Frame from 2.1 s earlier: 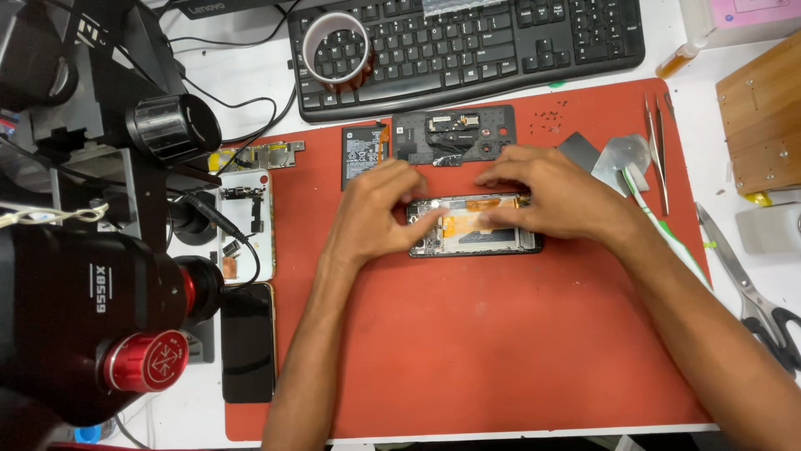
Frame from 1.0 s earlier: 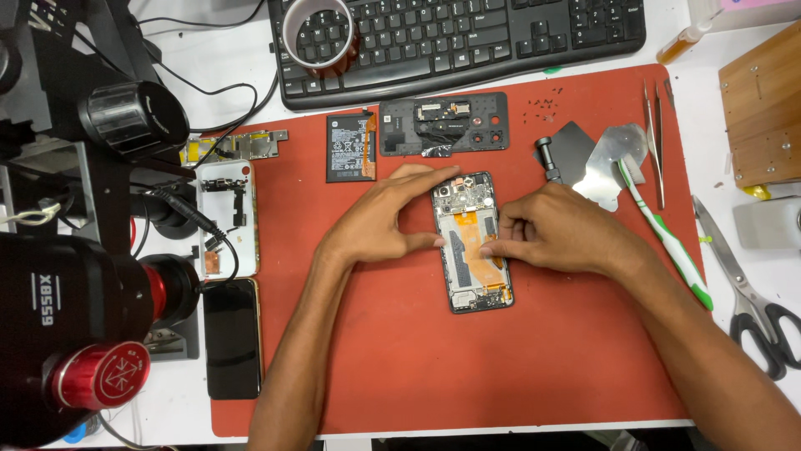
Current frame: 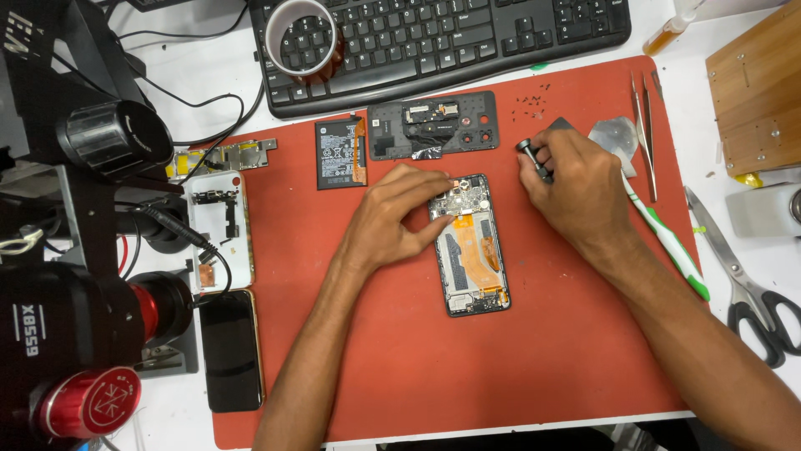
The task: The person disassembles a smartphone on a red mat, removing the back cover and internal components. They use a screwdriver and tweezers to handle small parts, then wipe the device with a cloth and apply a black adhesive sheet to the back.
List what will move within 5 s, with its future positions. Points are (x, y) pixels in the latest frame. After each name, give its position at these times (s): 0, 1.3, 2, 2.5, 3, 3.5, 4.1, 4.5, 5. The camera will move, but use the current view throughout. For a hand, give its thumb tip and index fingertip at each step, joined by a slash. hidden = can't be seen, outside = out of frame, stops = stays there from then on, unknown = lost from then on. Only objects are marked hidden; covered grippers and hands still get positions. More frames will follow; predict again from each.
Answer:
black precision screwdriver: (537, 163) (530, 168) (482, 148) (490, 136) (502, 124) (501, 126) (532, 131) stops
left hand: (451, 218)/(456, 187) (463, 224)/(452, 200) (455, 217)/(455, 182) (453, 223)/(451, 180) (463, 214)/(461, 210) (464, 215)/(462, 212) (462, 216)/(460, 211) (446, 219)/(454, 200) (445, 219)/(450, 206)
right hand: (527, 158)/(537, 147) (519, 157)/(527, 148) (488, 141)/(484, 137) (496, 138)/(485, 127) (507, 126)/(501, 113) (504, 135)/(500, 115) (479, 212)/(481, 212) stops

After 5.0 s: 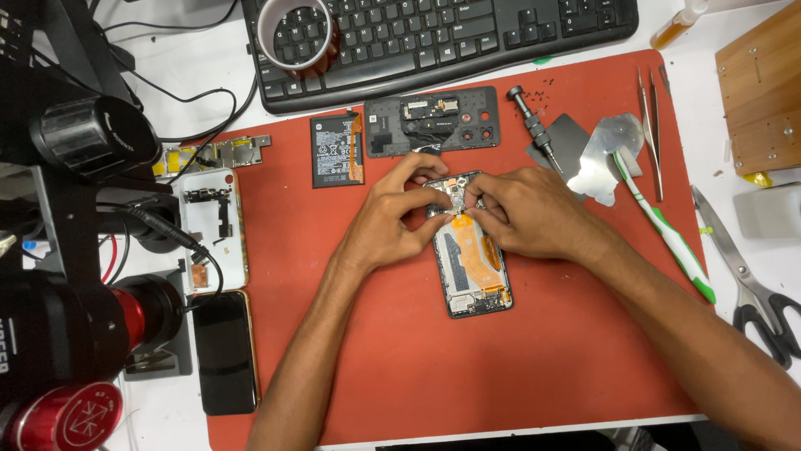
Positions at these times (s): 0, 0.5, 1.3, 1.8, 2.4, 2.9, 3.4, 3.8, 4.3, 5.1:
left hand: (445, 219)/(451, 206) (447, 219)/(450, 214) (444, 215)/(444, 219) (450, 217)/(446, 219) (447, 219)/(450, 215) (451, 217)/(450, 216) (450, 215)/(450, 215) (445, 240)/(458, 178) (437, 255)/(449, 174) (443, 246)/(449, 176)
right hand: (477, 214)/(479, 208) (478, 218)/(481, 208) (474, 215)/(474, 201) (474, 214)/(475, 200) (474, 209)/(474, 207) (474, 211)/(475, 206) (475, 211)/(476, 208) (473, 212)/(473, 203) (479, 197)/(478, 191) (474, 203)/(463, 172)

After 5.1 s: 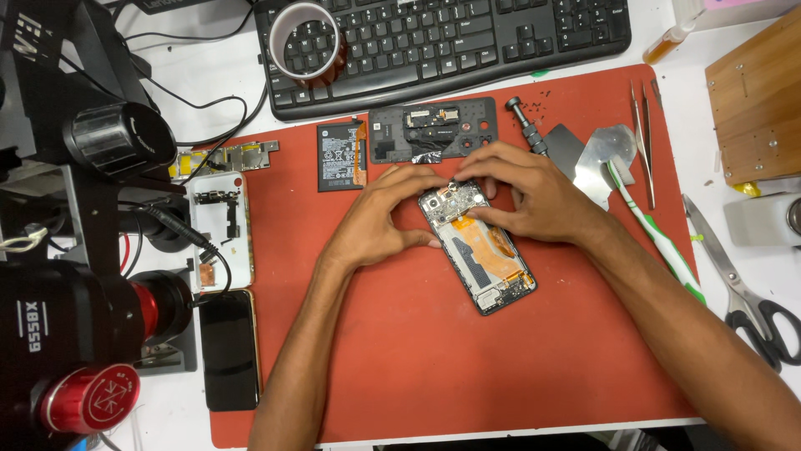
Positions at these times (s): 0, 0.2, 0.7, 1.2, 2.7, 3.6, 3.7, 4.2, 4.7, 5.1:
square camera module: (433, 202) (433, 202) (433, 202) (433, 202) (433, 202) (433, 202) (433, 202) (433, 202) (433, 202) (457, 204)
left hand: (441, 249)/(448, 182) (442, 250)/(448, 184) (439, 221)/(443, 196) (437, 214)/(440, 209) (433, 217)/(441, 210) (442, 221)/(441, 214) (439, 221)/(441, 214) (437, 216)/(438, 210) (437, 214)/(441, 209) (437, 208)/(441, 205)
right hand: (471, 209)/(461, 179) (473, 213)/(462, 179) (480, 225)/(472, 189) (477, 224)/(470, 187) stops

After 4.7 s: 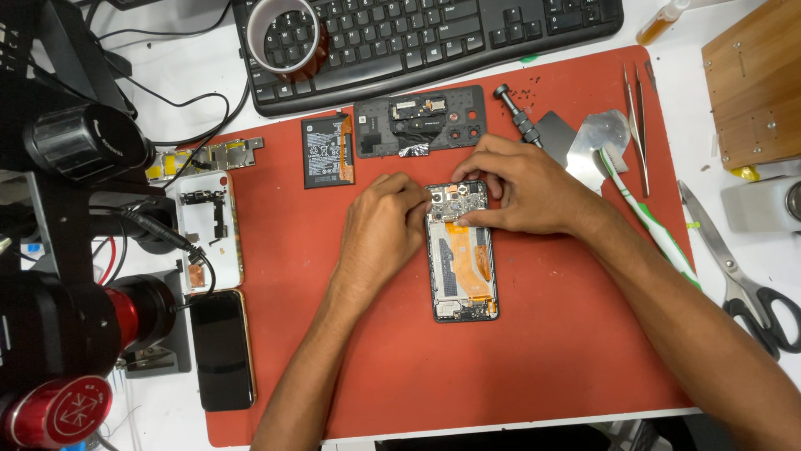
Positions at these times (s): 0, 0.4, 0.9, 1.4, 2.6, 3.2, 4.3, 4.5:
square camera module: (437, 197) (437, 197) (436, 199) (434, 197) (450, 174) (465, 95) stops
left hand: (426, 207)/(430, 202) (426, 201)/(430, 198) (424, 202)/(424, 199) (419, 200)/(421, 204) (436, 172)/(433, 162) (423, 170)/(426, 177) (439, 197)/(446, 196) (439, 198)/(446, 197)
right hand: (465, 220)/(459, 176) (463, 222)/(457, 177) (464, 221)/(458, 177) (453, 218)/(450, 178) (449, 180)/(447, 165) (465, 102)/(463, 87) (472, 140)/(469, 132) (468, 141)/(464, 136)

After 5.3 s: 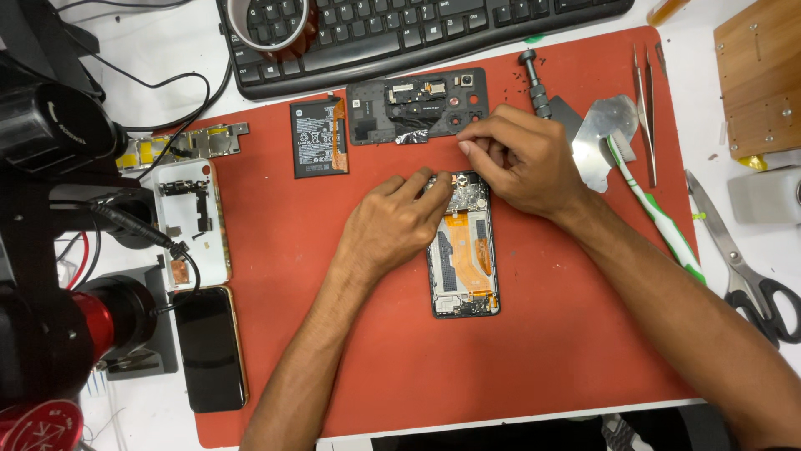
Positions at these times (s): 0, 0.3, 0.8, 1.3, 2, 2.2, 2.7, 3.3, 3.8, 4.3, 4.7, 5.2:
tiny black camera module: hidden hidden (450, 171) (449, 164) (466, 100) (468, 97) (463, 102) stops
left hand: (440, 191)/(443, 189) (440, 193)/(447, 190) (436, 180)/(443, 174) (442, 175)/(443, 171) (435, 165)/(420, 179) (434, 167)/(419, 180) (427, 205)/(428, 199) (425, 214)/(430, 209) (425, 217)/(425, 207) stops
right hand: (466, 138)/(460, 137) (466, 142)/(460, 140) (460, 168)/(453, 164) (459, 162)/(453, 159) (467, 102)/(470, 92) (473, 97)/(472, 90) (467, 147)/(456, 150) (464, 164)/(458, 166) (459, 171)/(454, 166) (458, 173)/(453, 166) (458, 174)/(453, 167) (458, 178)/(452, 175)

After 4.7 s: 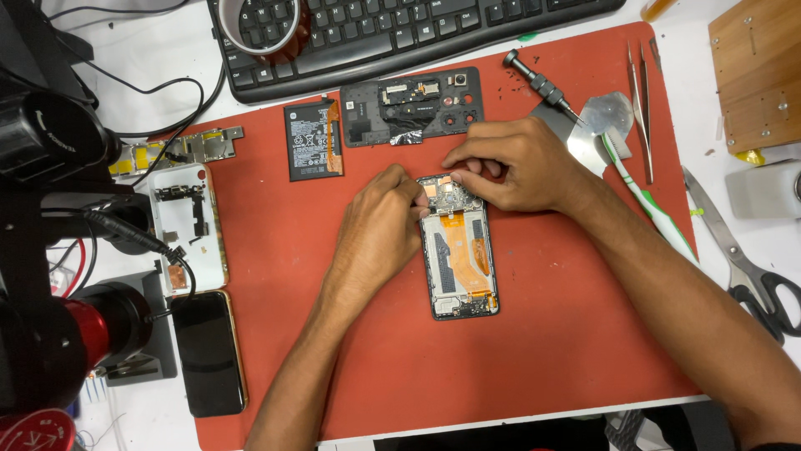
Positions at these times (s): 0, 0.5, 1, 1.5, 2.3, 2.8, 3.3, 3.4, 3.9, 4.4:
small dark phone component: hidden (419, 201) (431, 208) (436, 181) (433, 128) (441, 121) (437, 112) (439, 113) (450, 117) (450, 117)
left hand: (424, 213)/(419, 212) (422, 212)/(420, 207) (421, 216)/(422, 209) (416, 197)/(419, 184) (413, 176)/(417, 175) (414, 179)/(417, 176) (430, 196)/(428, 164) (431, 199)/(429, 166) (448, 220)/(437, 173) (433, 219)/(436, 175)
right hand: (454, 172)/(449, 165) (454, 176)/(448, 174) (437, 211)/(434, 204) (443, 181)/(440, 173) (444, 129)/(443, 121) (449, 124)/(446, 115) (444, 112)/(440, 105) (443, 123)/(436, 118) (457, 155)/(452, 150) (473, 191)/(458, 174)

